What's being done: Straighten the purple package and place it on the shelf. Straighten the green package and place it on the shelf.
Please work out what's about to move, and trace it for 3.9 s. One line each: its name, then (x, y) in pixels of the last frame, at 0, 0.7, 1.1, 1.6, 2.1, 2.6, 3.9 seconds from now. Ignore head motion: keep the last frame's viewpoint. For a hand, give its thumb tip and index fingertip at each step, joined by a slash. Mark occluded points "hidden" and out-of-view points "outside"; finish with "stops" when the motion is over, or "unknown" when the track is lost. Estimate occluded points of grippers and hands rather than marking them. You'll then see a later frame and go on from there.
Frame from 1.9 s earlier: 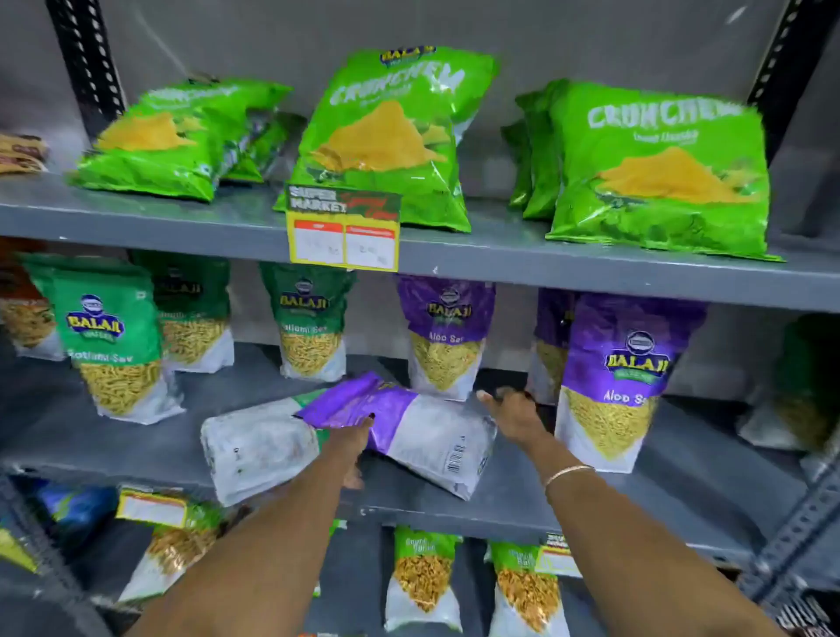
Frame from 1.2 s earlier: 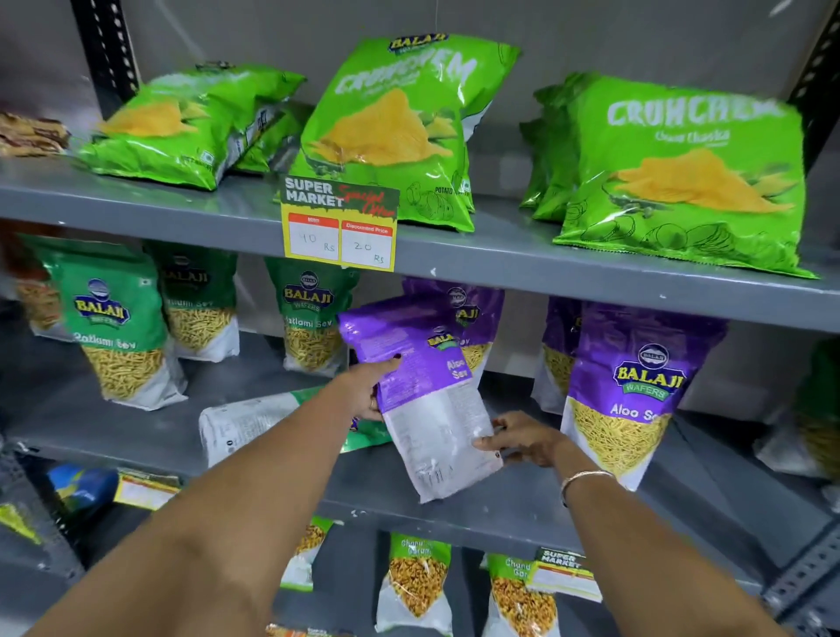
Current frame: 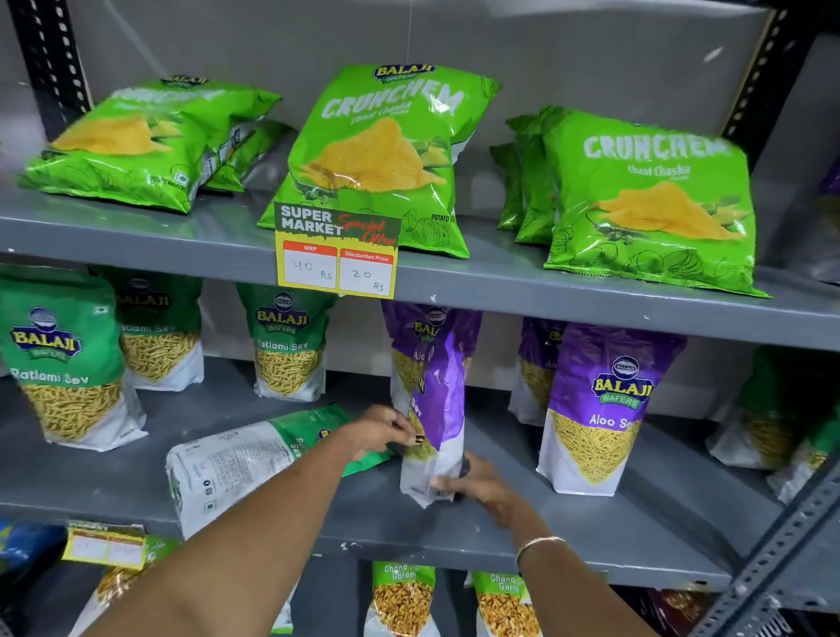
purple Balaji Aloo Sev pouch: (437, 407) (453, 398) stops
green Balaji Ratlami Sev pouch: (269, 460) (269, 460) (269, 460) (269, 460) (212, 463) (211, 396) (228, 378)
left hand: (409, 444)/(411, 429) (438, 440)/(411, 406) (434, 440)/(393, 406) (329, 417)/(306, 385) (240, 435)/(226, 430) (214, 428)/(228, 409) (236, 427)/(223, 425)
right hand: (419, 486)/(438, 458) (462, 469)/(474, 434) (457, 465)/(456, 433) (469, 458)/(471, 461) (294, 452)/(301, 470) (298, 373)/(302, 370) (217, 457)/(243, 433)

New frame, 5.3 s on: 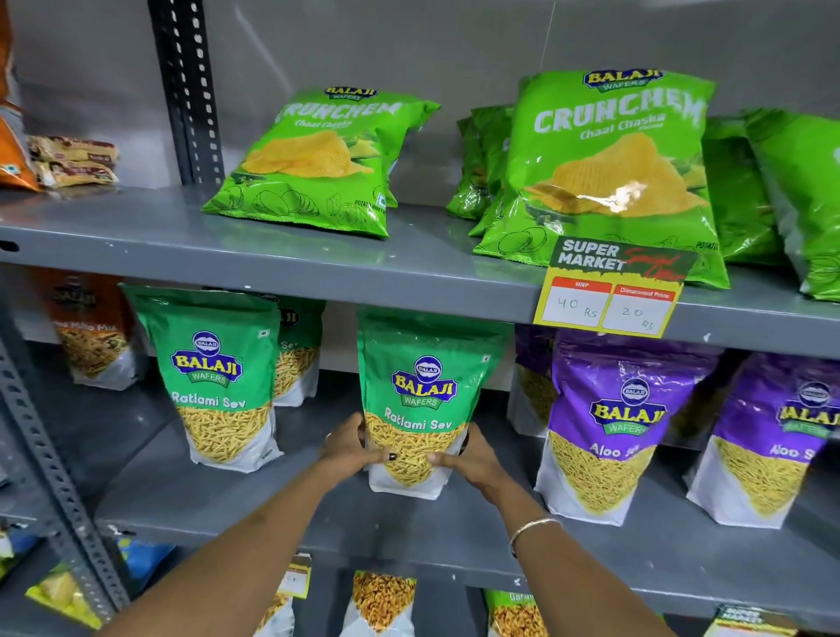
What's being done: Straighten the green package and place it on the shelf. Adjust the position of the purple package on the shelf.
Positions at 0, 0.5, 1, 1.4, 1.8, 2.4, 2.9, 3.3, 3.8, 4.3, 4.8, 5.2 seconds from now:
purple Balaji Aloo Sev pouch: (614, 431) (614, 431) (614, 431) (614, 431) (614, 431) (614, 431) (614, 431) (614, 431) (614, 431) (614, 431) (615, 437) (635, 472)
green Balaji Ratlami Sev pouch: (423, 401) (421, 398) (421, 398) (421, 398) (421, 398) (421, 398) (423, 397) (410, 432) (407, 441) (392, 440) stops
green Balaji Ratlami Sev pouch: (213, 377) (213, 377) (221, 378) (200, 404) (193, 420) (185, 425) stops
left hand: (393, 458)/(373, 432) (236, 469)/(203, 500) (203, 445)/(201, 418) (176, 480)/(173, 449) (163, 498)/(161, 462) (223, 536)/(189, 563) (396, 474)/(377, 449) (378, 501)/(352, 474) (373, 527)/(344, 490) (534, 522)/(511, 510) (606, 507)/(575, 478) (613, 547)/(568, 511)
right hand: (425, 463)/(448, 432) (365, 500)/(388, 506) (219, 447)/(258, 418) (192, 477)/(247, 440) (179, 495)/(238, 449) (349, 490)/(410, 478) (421, 468)/(441, 437) (407, 511)/(435, 462) (412, 521)/(440, 478) (601, 507)/(654, 496) (625, 517)/(612, 477) (648, 560)/(634, 513)

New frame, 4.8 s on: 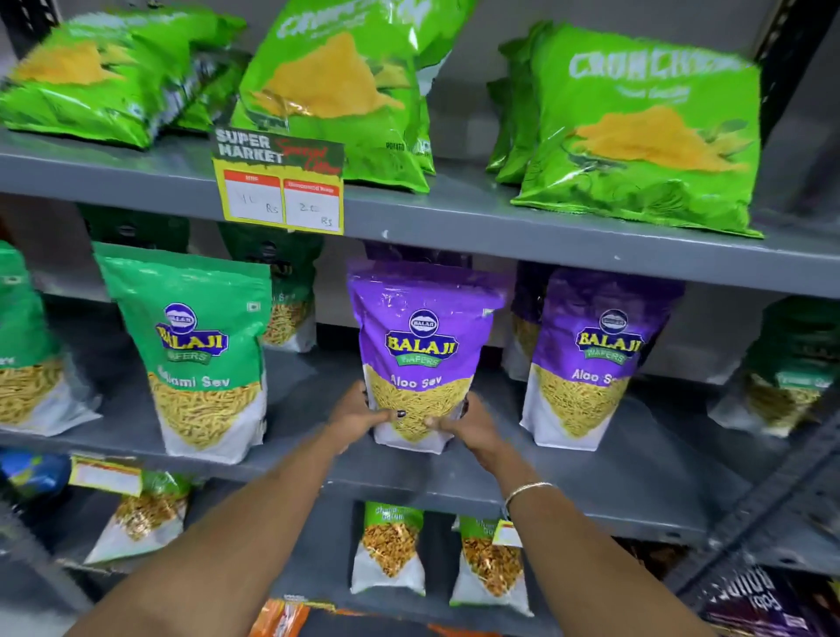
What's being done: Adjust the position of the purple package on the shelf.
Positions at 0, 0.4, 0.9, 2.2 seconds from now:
purple Balaji Aloo Sev pouch: (420, 357) (415, 383) stops
purple Balaji Aloo Sev pouch: (593, 359) (593, 359) (593, 359) (614, 407)
left hand: (406, 419)/(388, 395) (392, 450)/(373, 423) (417, 492)/(385, 501) (598, 464)/(551, 435)
right hand: (423, 429)/(434, 399) (415, 459)/(436, 427) (483, 446)/(521, 425) (613, 479)/(625, 451)

